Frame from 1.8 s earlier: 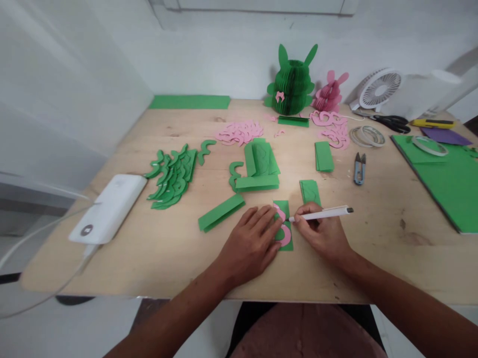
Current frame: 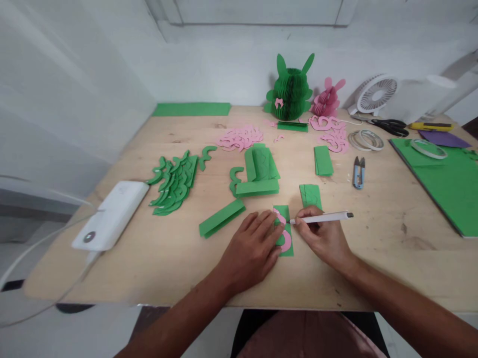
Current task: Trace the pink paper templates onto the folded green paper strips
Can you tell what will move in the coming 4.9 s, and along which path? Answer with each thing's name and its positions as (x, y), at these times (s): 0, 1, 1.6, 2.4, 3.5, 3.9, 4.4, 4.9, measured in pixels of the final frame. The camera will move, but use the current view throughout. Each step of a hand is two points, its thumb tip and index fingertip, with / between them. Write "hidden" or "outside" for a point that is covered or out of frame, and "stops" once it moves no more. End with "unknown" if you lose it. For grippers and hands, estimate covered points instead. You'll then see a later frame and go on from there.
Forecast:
white pen: (321, 218) (321, 218) (313, 234) (319, 218) (316, 219) (318, 219) stops
right hand: (297, 219)/(297, 223) (296, 218)/(296, 223) (290, 227)/(279, 217) (294, 217)/(291, 218) (293, 217)/(289, 219) (294, 218)/(291, 221) stops

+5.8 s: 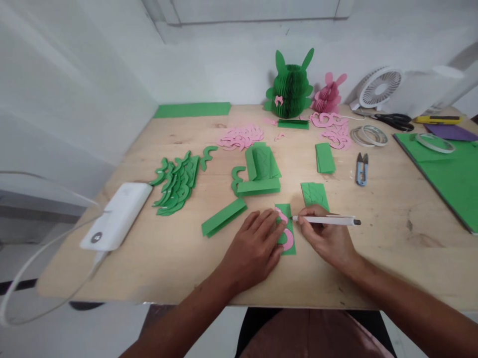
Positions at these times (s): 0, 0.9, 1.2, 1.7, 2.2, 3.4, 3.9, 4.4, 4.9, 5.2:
white pen: (326, 220) (321, 219) (322, 219) (322, 219) (329, 232) (305, 254) stops
right hand: (300, 219)/(299, 222) (297, 217)/(295, 219) (297, 218)/(295, 219) (298, 218)/(297, 221) (301, 219)/(292, 212) (292, 235)/(279, 223) stops

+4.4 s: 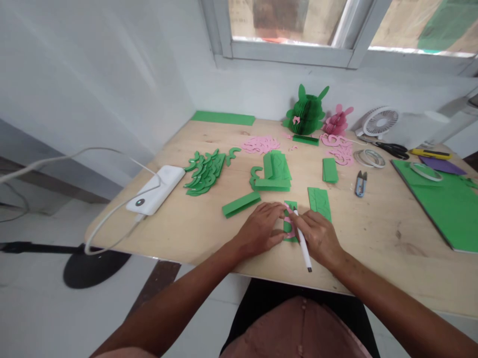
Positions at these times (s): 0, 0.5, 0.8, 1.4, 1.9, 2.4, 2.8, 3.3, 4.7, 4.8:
white pen: (302, 242) (302, 241) (302, 242) (303, 243) (303, 244) (302, 244) (302, 243) (302, 243) (316, 244) (316, 245)

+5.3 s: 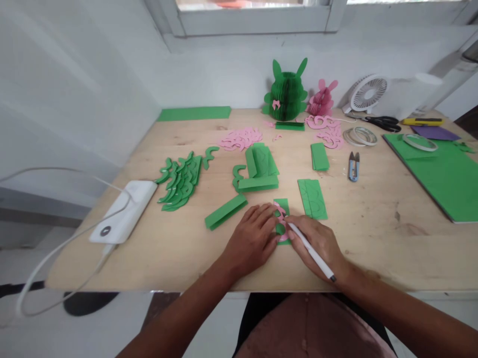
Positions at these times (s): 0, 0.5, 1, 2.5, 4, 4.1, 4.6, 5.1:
white pen: (311, 252) (311, 251) (312, 251) (311, 252) (318, 214) stops
right hand: (292, 234)/(282, 224) (292, 233)/(282, 223) (292, 234)/(283, 224) (292, 234)/(282, 225) (290, 217)/(289, 220) stops

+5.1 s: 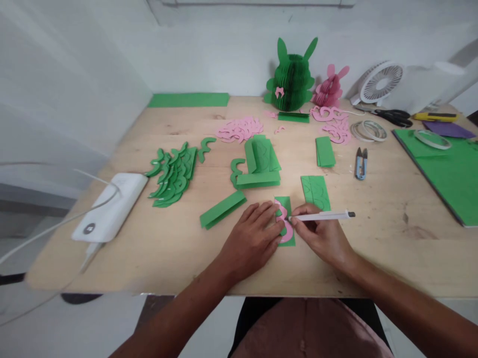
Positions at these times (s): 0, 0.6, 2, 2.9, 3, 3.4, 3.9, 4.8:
white pen: (321, 216) (322, 219) (330, 229) (332, 245) (335, 252) (322, 268) (322, 268) (330, 273)
right hand: (293, 219)/(291, 222) (295, 221)/(293, 224) (299, 227)/(297, 230) (297, 244)/(295, 244) (298, 244)/(294, 243) (297, 251)/(284, 240) (297, 251)/(284, 241) (301, 249)/(289, 237)

